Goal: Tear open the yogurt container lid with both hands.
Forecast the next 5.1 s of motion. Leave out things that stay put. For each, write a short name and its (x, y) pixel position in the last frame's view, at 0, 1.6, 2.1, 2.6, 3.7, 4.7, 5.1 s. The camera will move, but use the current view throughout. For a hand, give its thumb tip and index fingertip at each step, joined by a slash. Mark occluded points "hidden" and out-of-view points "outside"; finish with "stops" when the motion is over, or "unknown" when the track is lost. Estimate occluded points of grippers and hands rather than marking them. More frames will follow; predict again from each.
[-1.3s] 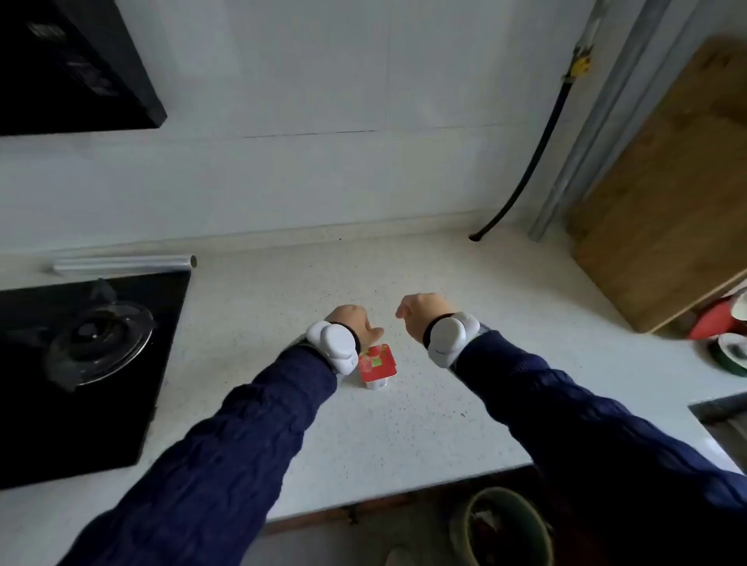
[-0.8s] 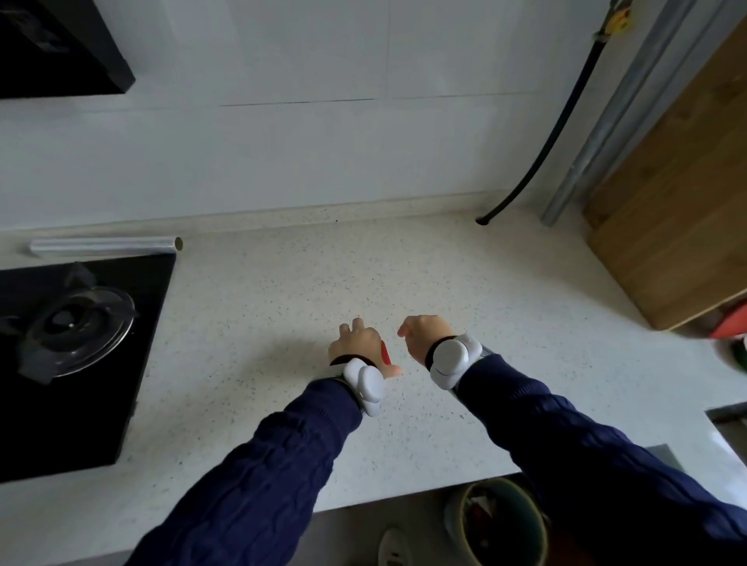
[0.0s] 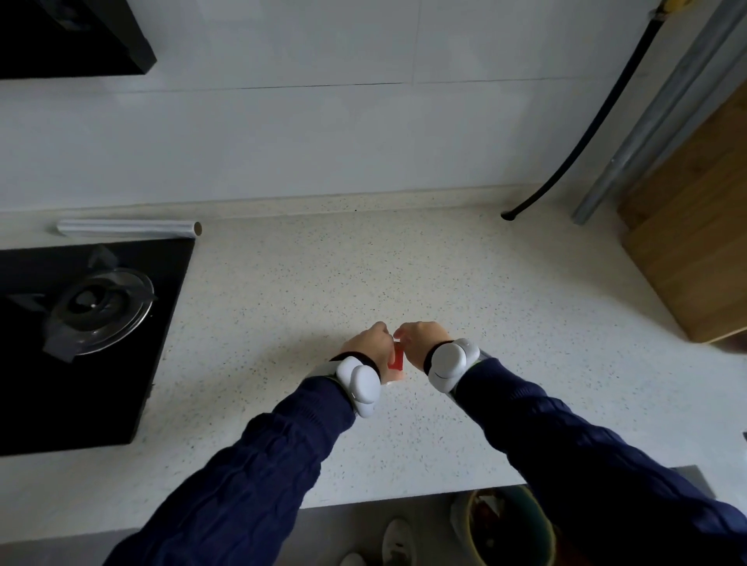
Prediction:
small white yogurt cup: (392, 358) (394, 366) (398, 364) (394, 366) (396, 370) (385, 381) (388, 386)
red and silver foil yogurt lid: (394, 355) (395, 359) (395, 353) (391, 355) (394, 362) (384, 372) (388, 376)
left hand: (396, 364)/(387, 347) (375, 376)/(408, 360) (401, 369)/(401, 351) (381, 375)/(387, 363) (380, 384)/(393, 372) (377, 393)/(375, 363) (383, 400)/(373, 387)
right hand: (407, 335)/(397, 331) (403, 360)/(402, 359) (410, 365)/(405, 362) (406, 362)/(402, 361) (410, 366)/(402, 362) (393, 352)/(387, 348) (387, 356)/(384, 355)

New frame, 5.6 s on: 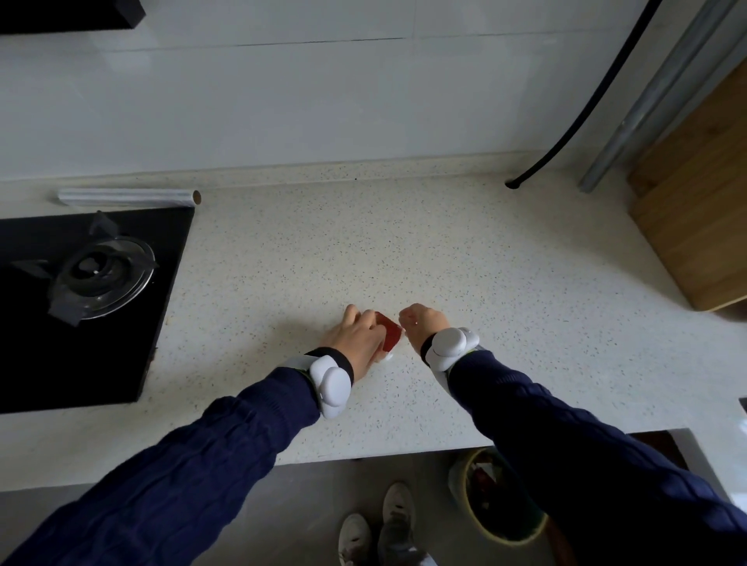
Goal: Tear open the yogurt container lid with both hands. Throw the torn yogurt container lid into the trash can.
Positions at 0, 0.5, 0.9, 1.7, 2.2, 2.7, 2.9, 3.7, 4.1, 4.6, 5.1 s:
small white yogurt cup: (385, 343) (385, 335) (387, 332) (386, 329) (390, 326) (381, 334) (381, 332) (379, 338) (378, 339) (382, 334) (389, 329)
red and silver foil yogurt lid: (386, 331) (387, 325) (389, 321) (384, 320) (389, 317) (383, 319) (381, 316) (380, 329) (379, 326) (381, 318) (383, 317)
left hand: (377, 347)/(374, 341) (385, 337)/(378, 329) (369, 342)/(381, 333) (370, 336)/(383, 327) (383, 328)/(380, 326) (377, 313)/(379, 316) (367, 308)/(362, 315) (349, 339)/(357, 331) (361, 336)/(357, 329) (358, 330)/(362, 325) (371, 325)/(368, 326)
right hand: (403, 317)/(398, 319) (397, 343)/(387, 355) (389, 347)/(381, 358) (390, 349)/(385, 358) (393, 348)/(386, 357) (396, 344)/(390, 354) (396, 345)/(389, 354) (397, 344)/(391, 355) (399, 343)/(392, 353) (401, 330)/(395, 341) (381, 344)/(378, 357)

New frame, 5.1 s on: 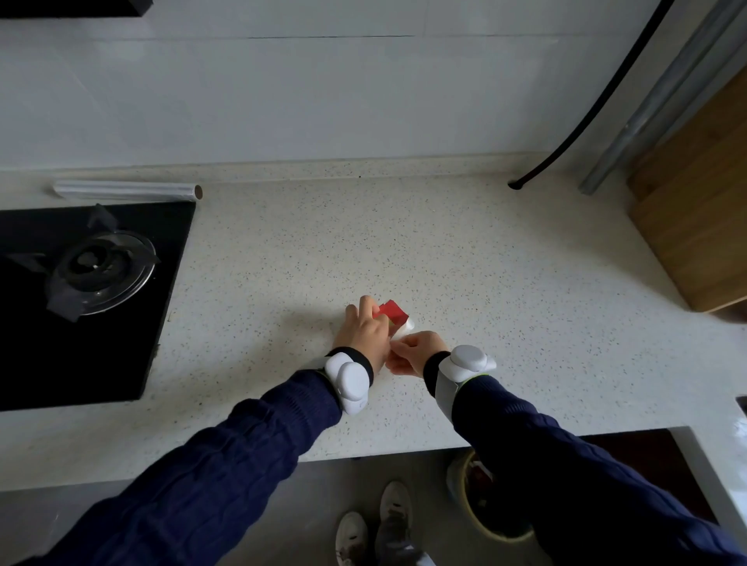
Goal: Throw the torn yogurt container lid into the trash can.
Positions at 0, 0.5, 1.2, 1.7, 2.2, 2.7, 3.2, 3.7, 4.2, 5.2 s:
small white yogurt cup: (398, 327) (398, 327) (401, 321) (405, 321) (405, 319) (405, 319) (407, 319) (408, 318) (406, 319) (411, 308)
red and silver foil yogurt lid: (392, 315) (387, 311) (378, 314) (385, 317) (384, 316) (385, 316) (388, 316) (391, 312) (390, 312) (387, 296)
left hand: (380, 323)/(376, 324) (373, 315)/(372, 318) (367, 313)/(366, 320) (374, 316)/(376, 323) (370, 315)/(372, 321) (371, 312)/(372, 321) (399, 343)/(385, 340) (388, 333)/(380, 335) (374, 312)/(373, 316) (373, 306)/(372, 310)
right hand: (390, 343)/(387, 355) (402, 343)/(397, 352) (419, 330)/(413, 340) (399, 338)/(392, 345) (408, 336)/(405, 341) (395, 337)/(393, 347) (394, 340)/(392, 350) (391, 337)/(394, 351) (394, 339)/(395, 347) (414, 328)/(412, 337)

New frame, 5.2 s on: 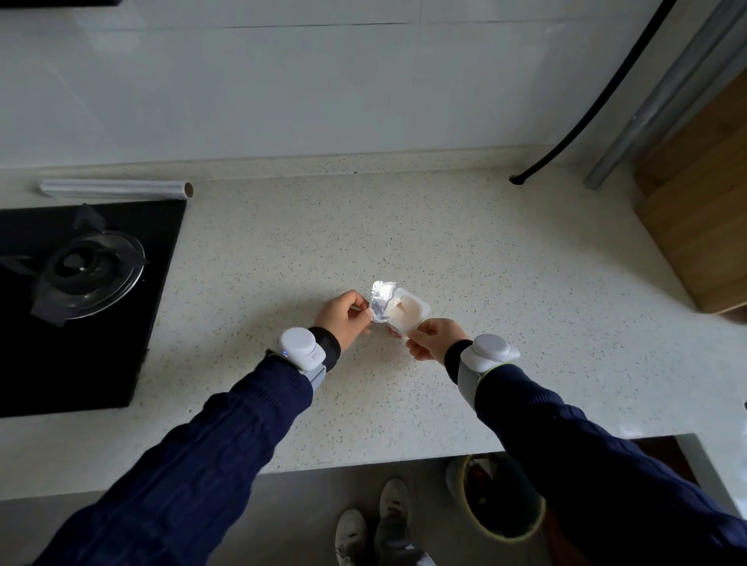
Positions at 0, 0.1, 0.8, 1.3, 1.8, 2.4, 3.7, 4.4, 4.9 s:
red and silver foil yogurt lid: (382, 300) (383, 300) (386, 300) (395, 309) (393, 307) (375, 298) (500, 428) (632, 511) (584, 521)
left hand: (367, 310)/(366, 315) (367, 308)/(366, 313) (370, 312)/(370, 310) (384, 322)/(381, 322) (382, 318)/(379, 323) (367, 310)/(369, 309) (475, 423)/(478, 421) (595, 502)/(606, 506) (521, 505)/(522, 504)
right hand: (410, 333)/(408, 341) (411, 333)/(409, 341) (410, 332)/(408, 335) (409, 330)/(403, 339) (405, 327)/(401, 335) (409, 326)/(405, 335) (525, 418)/(521, 428) (659, 514)/(665, 531) (603, 524)/(595, 528)

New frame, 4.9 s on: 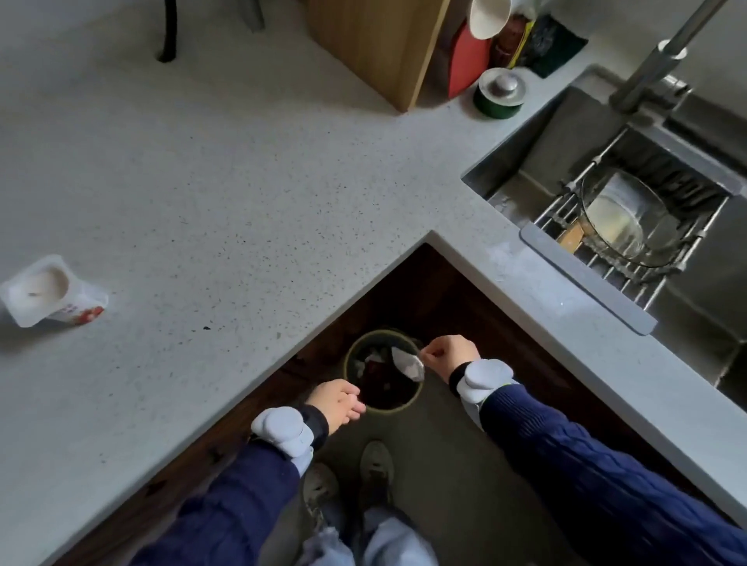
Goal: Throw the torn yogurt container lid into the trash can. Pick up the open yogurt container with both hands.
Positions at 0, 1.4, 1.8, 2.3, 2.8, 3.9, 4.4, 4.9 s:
left hand: (347, 395)/(355, 390) (363, 380)/(369, 381) (366, 385)/(372, 384) (379, 374)/(390, 374) (289, 357)/(310, 356) (3, 330)/(21, 329) outside/(6, 336) outside
right hand: (421, 355)/(418, 363) (396, 364)/(395, 363) (401, 371)/(400, 372) (403, 362)/(399, 369) (306, 311)/(314, 343) (89, 272)/(108, 280) (37, 291)/(53, 297) (35, 291)/(62, 297)

